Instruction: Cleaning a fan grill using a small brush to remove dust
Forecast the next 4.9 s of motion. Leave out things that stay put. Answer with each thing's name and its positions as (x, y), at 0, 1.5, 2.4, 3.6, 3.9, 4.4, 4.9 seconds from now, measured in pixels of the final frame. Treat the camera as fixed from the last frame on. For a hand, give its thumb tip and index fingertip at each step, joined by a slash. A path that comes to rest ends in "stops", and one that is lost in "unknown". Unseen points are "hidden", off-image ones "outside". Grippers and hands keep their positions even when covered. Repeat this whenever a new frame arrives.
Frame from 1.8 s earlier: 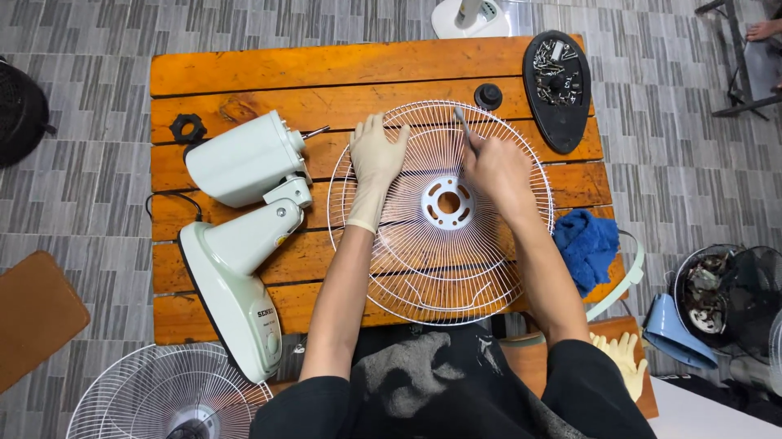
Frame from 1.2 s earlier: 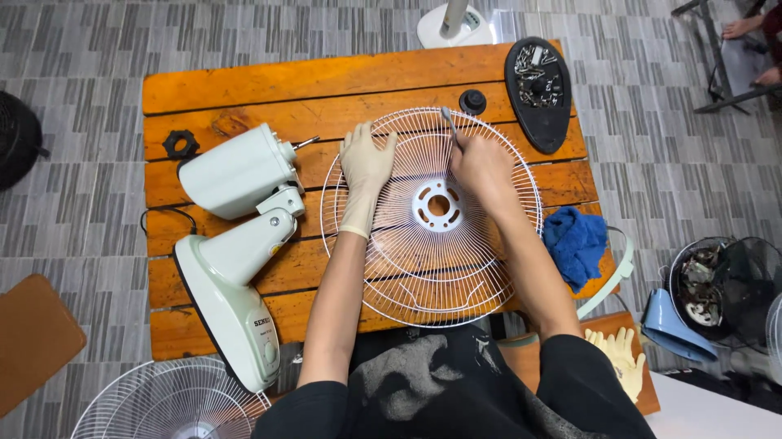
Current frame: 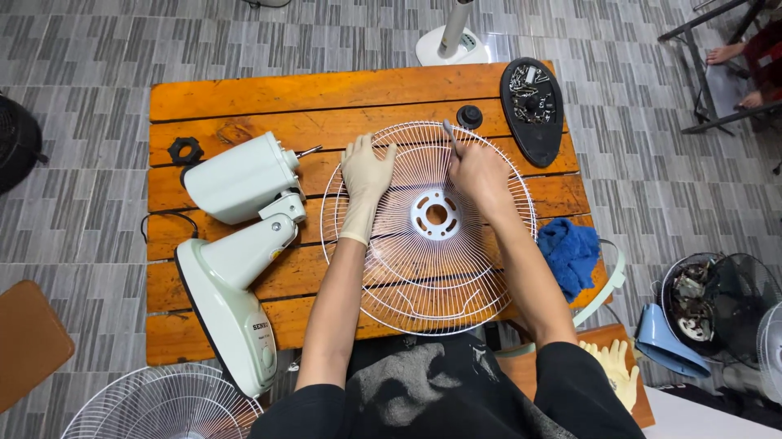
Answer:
small grey toothbrush: (453, 141) (455, 168) (459, 149) (466, 141) (462, 165) (465, 153) (467, 147)
right hand: (452, 163)/(453, 161) (451, 198)/(454, 199) (457, 178)/(458, 180) (465, 162)/(463, 154) (463, 195)/(460, 184) (464, 182)/(464, 173) (466, 175)/(463, 166)

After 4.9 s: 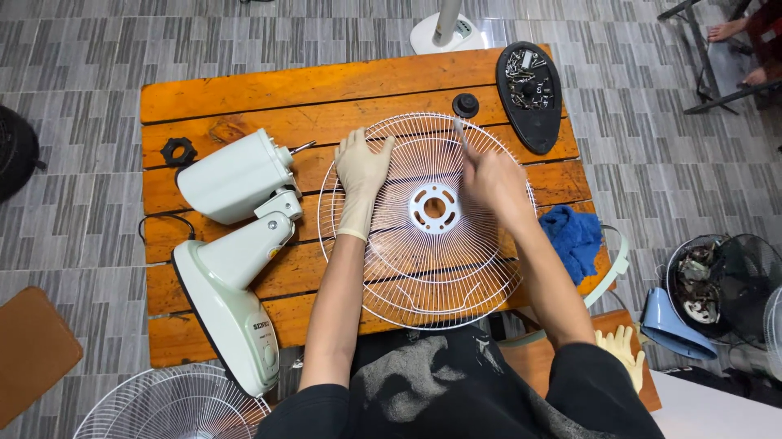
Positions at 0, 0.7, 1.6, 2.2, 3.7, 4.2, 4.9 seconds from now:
small grey toothbrush: (463, 139) (466, 160) (473, 129) (473, 133) (470, 156) (469, 159) (473, 148)
left hand: (395, 140)/(366, 130) (394, 139)/(366, 130) (394, 140)/(366, 130) (395, 141)/(366, 131) (392, 139)/(365, 131) (392, 137)/(373, 126) (453, 151)/(436, 123)
right hand: (463, 168)/(460, 159) (463, 189)/(462, 179) (473, 148)/(473, 146) (471, 155)/(473, 153) (469, 184)/(471, 181) (470, 187)/(470, 184) (472, 178)/(471, 176)

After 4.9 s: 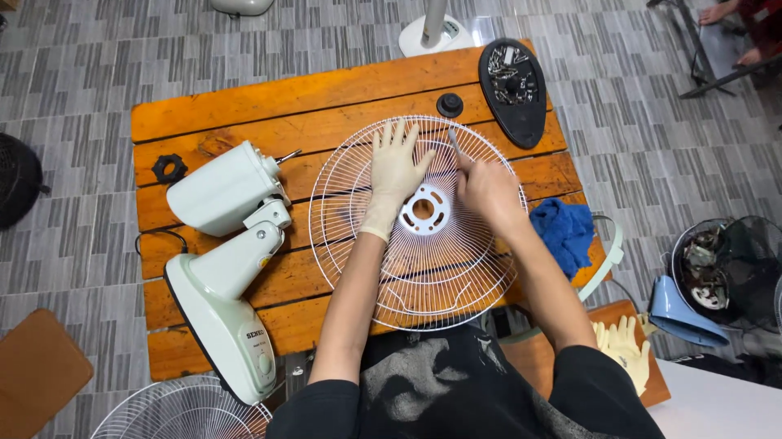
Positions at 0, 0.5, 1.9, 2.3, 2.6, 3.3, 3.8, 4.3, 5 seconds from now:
small grey toothbrush: (456, 148) (460, 148) (468, 139) (463, 152) (460, 156) (461, 162) (463, 154) (475, 141) (464, 164)
right hand: (457, 177)/(457, 176) (463, 173)/(462, 164) (467, 163)/(465, 152) (465, 176)/(465, 163) (460, 186)/(458, 174) (461, 194)/(461, 178) (460, 182)/(461, 171) (475, 167)/(474, 158) (458, 194)/(456, 184)

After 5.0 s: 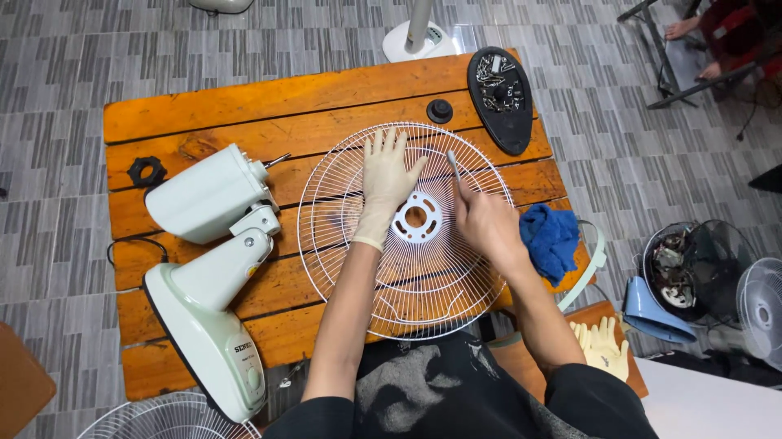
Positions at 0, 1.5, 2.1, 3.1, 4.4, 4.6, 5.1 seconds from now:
small grey toothbrush: (457, 172) (465, 159) (463, 171) (483, 169) (481, 157) (474, 168) (469, 173)
right hand: (452, 202)/(449, 192) (459, 191)/(461, 194) (463, 201)/(463, 204) (495, 192)/(488, 177) (485, 186)/(481, 175) (475, 201)/(472, 191) (473, 209)/(469, 192)

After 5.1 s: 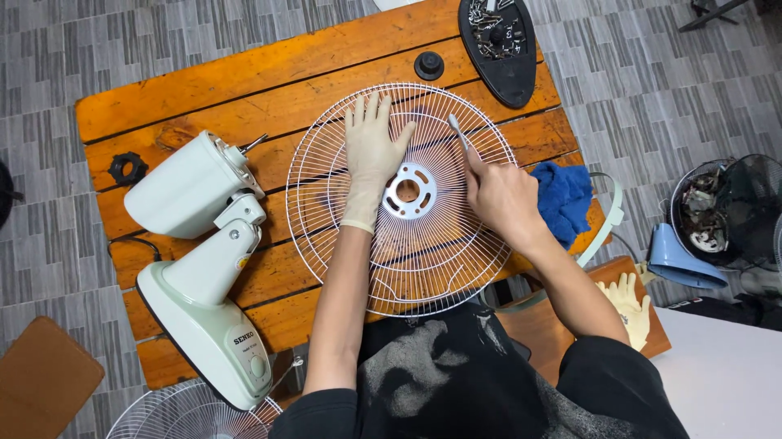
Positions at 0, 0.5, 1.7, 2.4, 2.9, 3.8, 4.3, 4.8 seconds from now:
small grey toothbrush: (462, 138) (465, 136) (473, 140) (479, 138) (471, 143) (477, 145) (493, 133) (485, 140)
right hand: (468, 178)/(464, 158) (469, 178)/(468, 167) (475, 178)/(469, 160) (477, 178)/(471, 159) (479, 181)/(473, 160) (481, 187)/(478, 170) (500, 166)/(499, 149) (484, 177)/(480, 160)

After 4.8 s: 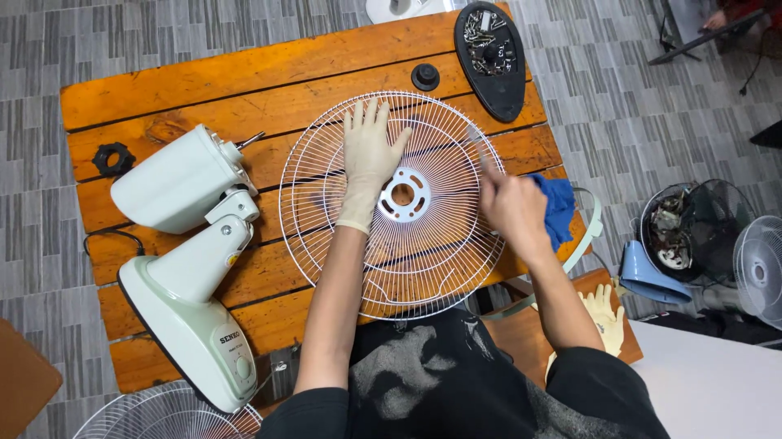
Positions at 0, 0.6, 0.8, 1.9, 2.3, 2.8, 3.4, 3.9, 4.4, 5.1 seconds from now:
small grey toothbrush: (479, 149) (478, 152) (488, 159) (499, 160) (500, 179) (501, 180) (517, 162) (514, 152) (523, 155) (508, 163)
right hand: (477, 184)/(473, 168) (478, 186)/(475, 167) (484, 189)/(481, 177) (495, 198)/(494, 179) (494, 206)/(495, 189) (505, 208)/(508, 186) (534, 164)/(540, 161) (520, 144)/(536, 145) (537, 147)/(555, 153) (517, 157)/(535, 158)

